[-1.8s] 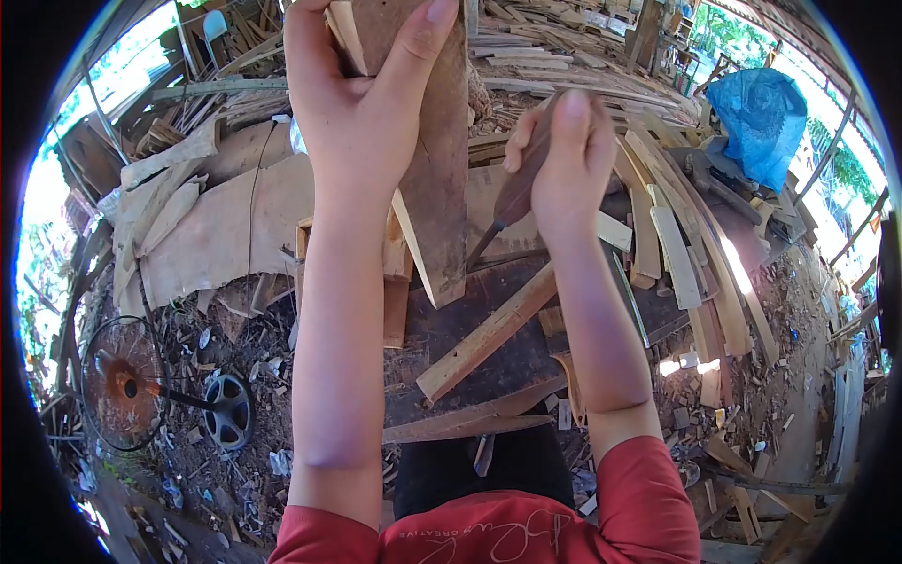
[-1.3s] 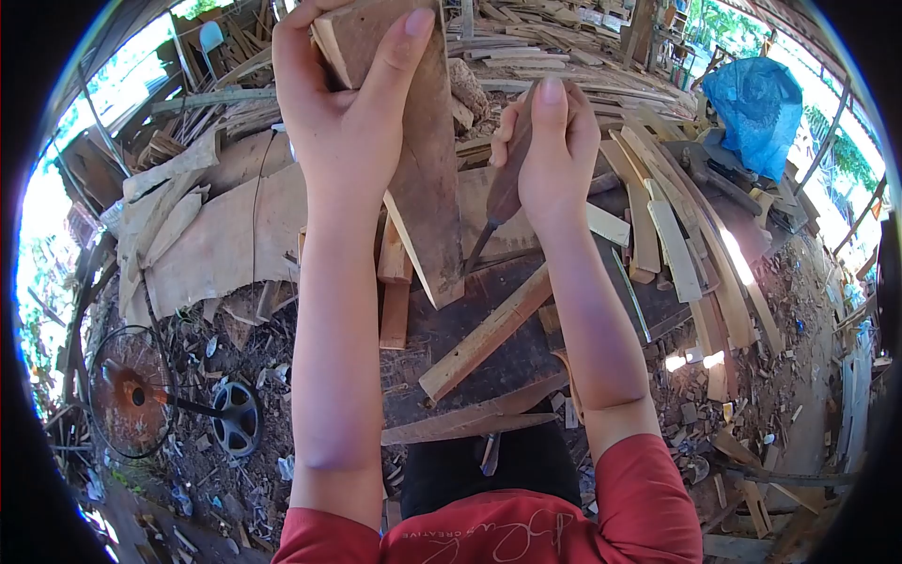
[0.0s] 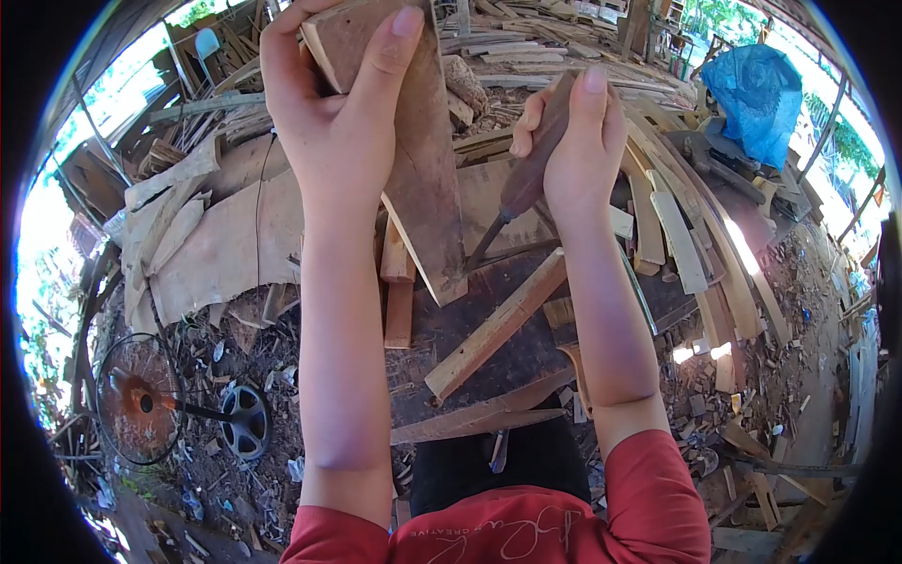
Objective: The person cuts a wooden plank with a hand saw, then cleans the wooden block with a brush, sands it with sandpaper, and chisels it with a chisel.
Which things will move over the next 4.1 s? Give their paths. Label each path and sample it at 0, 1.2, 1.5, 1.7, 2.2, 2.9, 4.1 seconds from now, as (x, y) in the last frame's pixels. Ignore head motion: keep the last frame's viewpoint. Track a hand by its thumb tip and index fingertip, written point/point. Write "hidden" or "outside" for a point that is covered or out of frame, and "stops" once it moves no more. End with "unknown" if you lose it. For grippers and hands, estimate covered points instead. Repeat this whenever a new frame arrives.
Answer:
tapered wooden block: (414, 152) (407, 150) (408, 149) (408, 150) (406, 147) (357, 64) (407, 153)
wooden-handled chisel: (526, 180) (520, 184) (501, 205) (519, 181) (500, 241) (465, 227) (539, 232)
left hand: (400, 15)/(339, 3) (396, 19)/(333, 5) (397, 16)/(332, 4) (392, 18)/(334, 5) (392, 21)/(328, 5) (407, 23)/(307, 11) (417, 151)/(388, 169)
right hand: (585, 66)/(551, 89) (589, 76)/(549, 93) (540, 104)/(522, 117) (572, 79)/(547, 95) (528, 184)/(516, 179) (420, 227)/(438, 201) (636, 211)/(545, 191)

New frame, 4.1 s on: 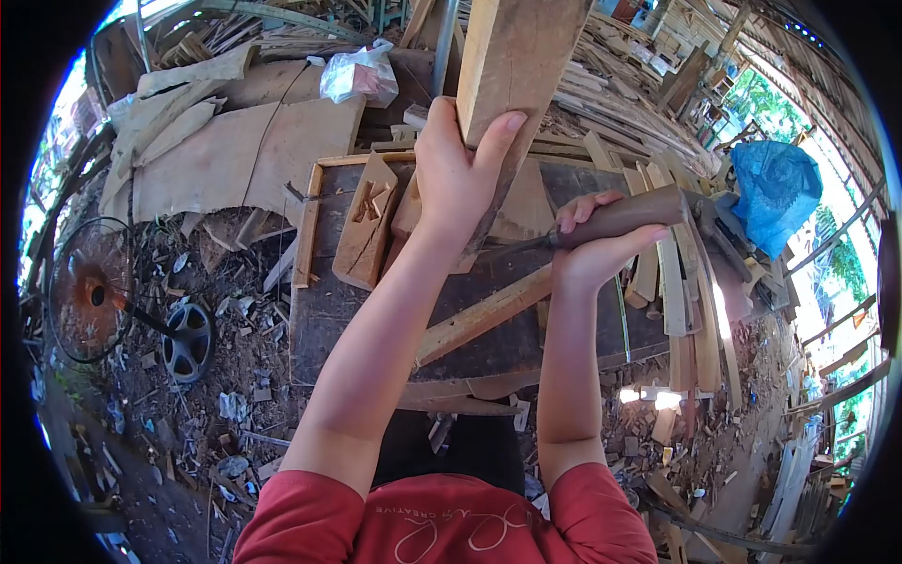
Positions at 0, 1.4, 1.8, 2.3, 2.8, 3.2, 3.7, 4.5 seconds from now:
wooden-handled chisel: (585, 230) (571, 222) (547, 234) (558, 238) (563, 232) (558, 242) (546, 235) (552, 224)
left hand: (520, 115)/(475, 121) (527, 128)/(478, 131) (532, 137)/(477, 135) (532, 142)/(477, 137) (529, 141)/(478, 134) (526, 147)/(476, 139) (524, 138)/(476, 133) (521, 138)/(480, 132)
right hand: (674, 240)/(599, 197) (649, 226)/(585, 193) (618, 233)/(553, 208) (637, 253)/(570, 212) (631, 245)/(566, 211) (622, 255)/(562, 222) (601, 242)/(549, 215) (610, 230)/(548, 206)

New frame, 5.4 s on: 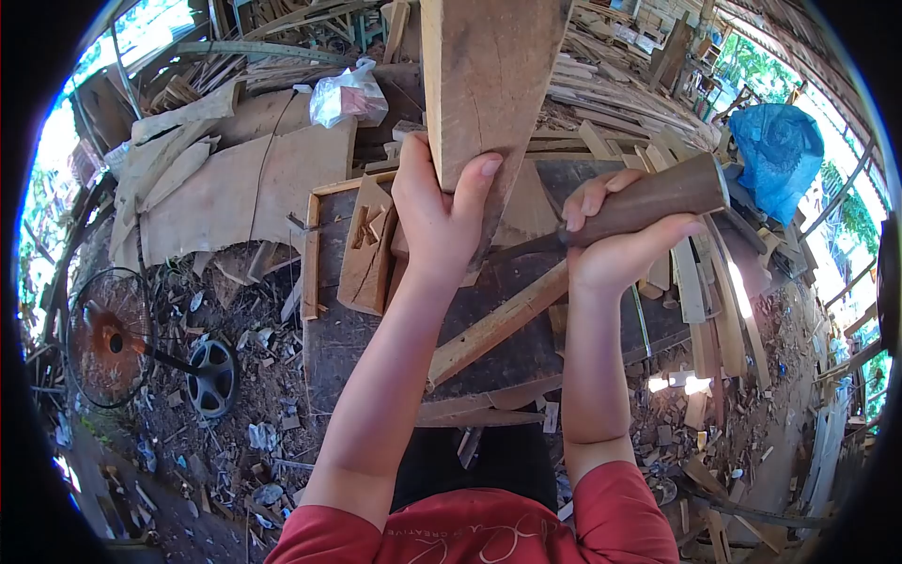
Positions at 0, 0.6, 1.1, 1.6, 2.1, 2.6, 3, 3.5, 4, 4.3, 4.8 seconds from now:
tapered wooden block: (482, 130) (483, 126) (482, 125) (478, 131) (476, 126) (469, 132) (462, 136) (458, 129) (478, 119) (462, 112) (417, 100)
wooden-handled chisel: (606, 219) (561, 205) (572, 208) (574, 208) (589, 246) (653, 398) (667, 421) (672, 430) (677, 419) (686, 366) (599, 193)
left hand: (495, 152)/(453, 149) (495, 150)/(454, 146) (493, 147)/(453, 141) (488, 147)/(454, 142) (486, 147)/(453, 141) (474, 182)/(444, 175) (469, 236)/(426, 211) (477, 198)/(430, 160) (523, 131)/(432, 55) (509, 72)/(435, 38) (440, 53)/(396, 36)
right hand: (706, 233)/(608, 181) (643, 196)/(559, 176) (657, 195)/(575, 173) (652, 198)/(569, 179) (656, 255)/(579, 221) (721, 425)/(661, 377) (728, 430)/(683, 400) (728, 442)/(687, 410) (737, 431)/(692, 396) (754, 387)/(710, 335) (669, 138)/(647, 147)

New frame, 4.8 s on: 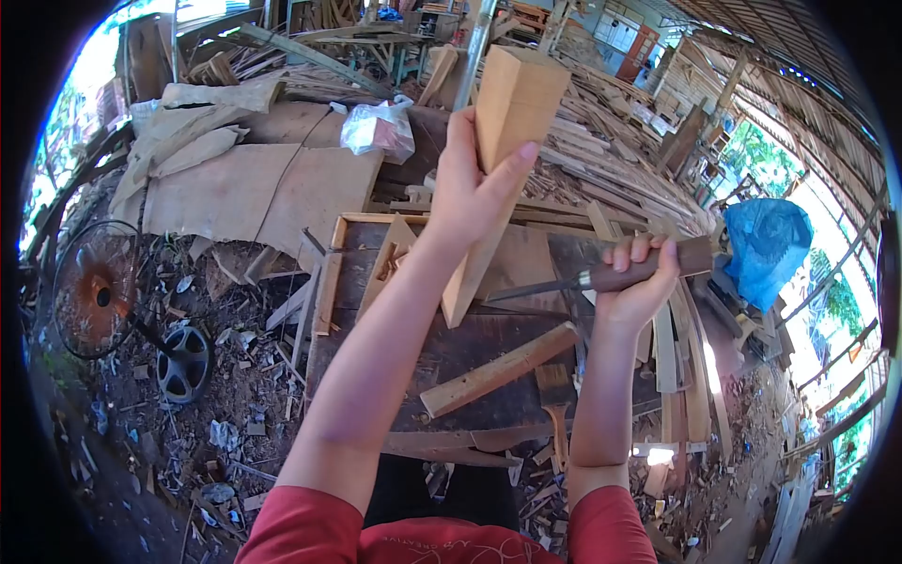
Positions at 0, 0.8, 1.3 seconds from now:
tapered wooden block: (498, 176) (516, 182) (513, 181)
wooden-handled chisel: (613, 276) (609, 249) (607, 243)
left hand: (529, 146)/(491, 115) (553, 155)/(511, 118) (548, 150)/(507, 117)
right hand: (672, 243)/(655, 247) (673, 211)/(652, 215) (654, 201)/(636, 208)

